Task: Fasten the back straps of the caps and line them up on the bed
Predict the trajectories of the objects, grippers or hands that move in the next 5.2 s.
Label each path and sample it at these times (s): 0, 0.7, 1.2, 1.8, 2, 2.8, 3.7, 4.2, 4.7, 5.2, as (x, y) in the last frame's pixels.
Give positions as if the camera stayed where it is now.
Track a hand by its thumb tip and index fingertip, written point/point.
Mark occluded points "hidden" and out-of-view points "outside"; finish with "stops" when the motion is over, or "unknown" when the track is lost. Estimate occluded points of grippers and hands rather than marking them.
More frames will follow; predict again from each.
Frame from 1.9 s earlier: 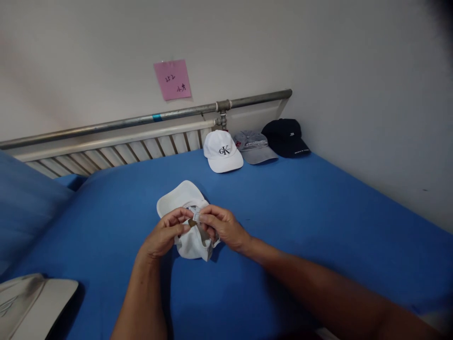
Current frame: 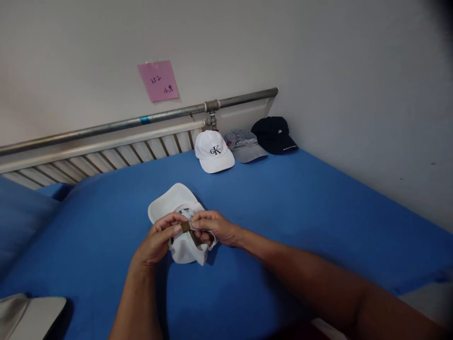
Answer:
left hand: (181, 226)/(186, 222) (183, 226)/(186, 224) (182, 225)/(185, 223) (186, 227)/(187, 224) (182, 227)/(182, 224) (187, 235)/(186, 228) (186, 227)/(186, 228) (185, 230)/(178, 239) (193, 240)/(191, 226) (191, 237)/(190, 228)
right hand: (192, 224)/(194, 228) (191, 227)/(194, 228) (190, 227)/(192, 229) (193, 229)/(192, 221) (195, 229)/(193, 220) (198, 230)/(196, 220) (192, 232)/(195, 232) (193, 229)/(196, 230) (200, 228)/(198, 225) (199, 232)/(199, 224)

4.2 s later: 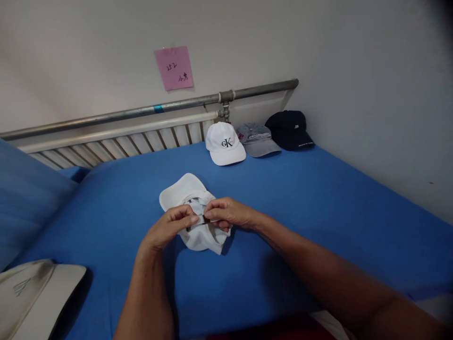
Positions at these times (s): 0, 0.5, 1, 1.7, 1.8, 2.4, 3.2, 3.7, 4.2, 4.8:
left hand: (197, 216)/(189, 224) (204, 225)/(202, 213) (202, 223)/(201, 215) (194, 216)/(194, 225) (197, 221)/(191, 228) (196, 219)/(187, 226) (195, 210)/(200, 221) (190, 211)/(199, 218) (195, 215)/(190, 205) (198, 217)/(193, 206)

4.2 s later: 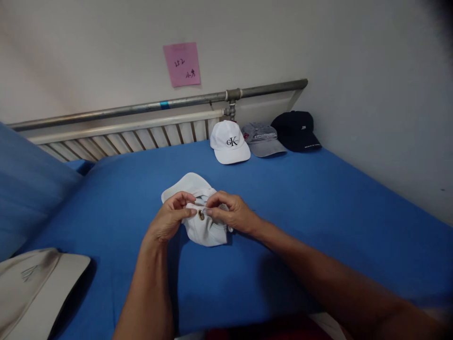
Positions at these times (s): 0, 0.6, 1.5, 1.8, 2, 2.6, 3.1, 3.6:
left hand: (199, 211)/(194, 201) (202, 213)/(198, 202) (205, 213)/(202, 203) (205, 213)/(202, 203) (203, 211)/(198, 202) (204, 212)/(199, 204) (207, 214)/(206, 211) (208, 218)/(208, 218)
right hand: (207, 212)/(207, 210) (209, 214)/(214, 217) (207, 216)/(208, 221) (206, 215)/(205, 217) (207, 218)/(208, 214) (207, 216)/(209, 211) (210, 214)/(207, 206) (210, 215)/(214, 215)

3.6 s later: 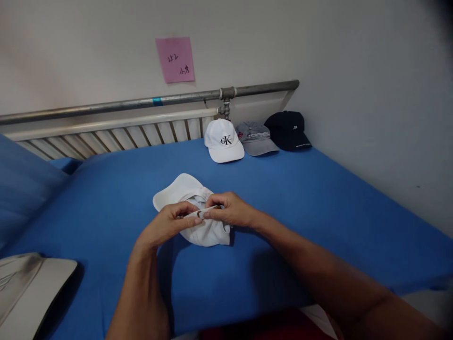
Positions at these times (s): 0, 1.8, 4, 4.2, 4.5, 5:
white cap with polo logo: (193, 210) (157, 235) (178, 240) (177, 241) (175, 248) (181, 224)
left hand: (202, 218)/(202, 217) (91, 221)/(114, 234) unknown
right hand: (204, 215)/(208, 215) (210, 210)/(201, 205) (202, 214)/(206, 212) (200, 216)/(202, 213) (197, 224)/(196, 220) (204, 203)/(206, 202)

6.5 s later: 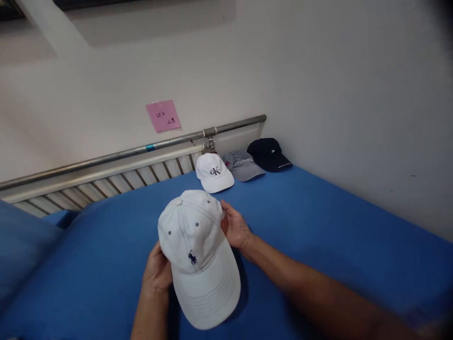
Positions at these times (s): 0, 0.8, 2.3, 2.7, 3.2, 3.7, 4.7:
white cap with polo logo: (198, 255) (166, 239) (181, 180) stops
left hand: (172, 236)/(177, 227) (139, 238)/(137, 224) (177, 223)/(184, 228) (178, 222)/(184, 227) (179, 222)/(186, 227) (179, 221)/(186, 226) (141, 259)/(141, 261)
right hand: (218, 202)/(207, 205) (198, 242)/(193, 240) (188, 186)/(190, 185) (191, 190)/(192, 189) (187, 201)/(184, 196) (185, 200)/(180, 202) (190, 244)/(185, 245)

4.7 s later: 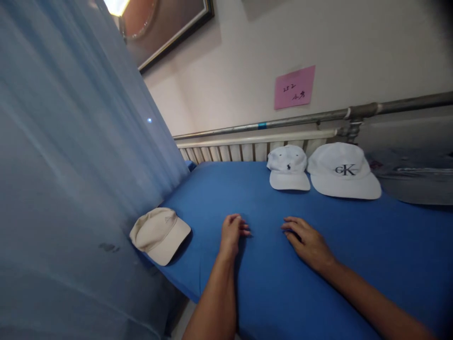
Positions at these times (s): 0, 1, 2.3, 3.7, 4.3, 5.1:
beige cap: (160, 235) (347, 228) outside (452, 267) (415, 251) (370, 238)
left hand: (240, 215)/(238, 216) (291, 251)/(288, 244) (392, 300)/(386, 293) (354, 237)/(361, 240) (336, 229)/(326, 225) (314, 217)/(307, 216)
right hand: (286, 230)/(279, 229) (443, 273)/(411, 241) outside (413, 292)/(404, 293) (431, 279)/(410, 268) (352, 221)/(346, 218)

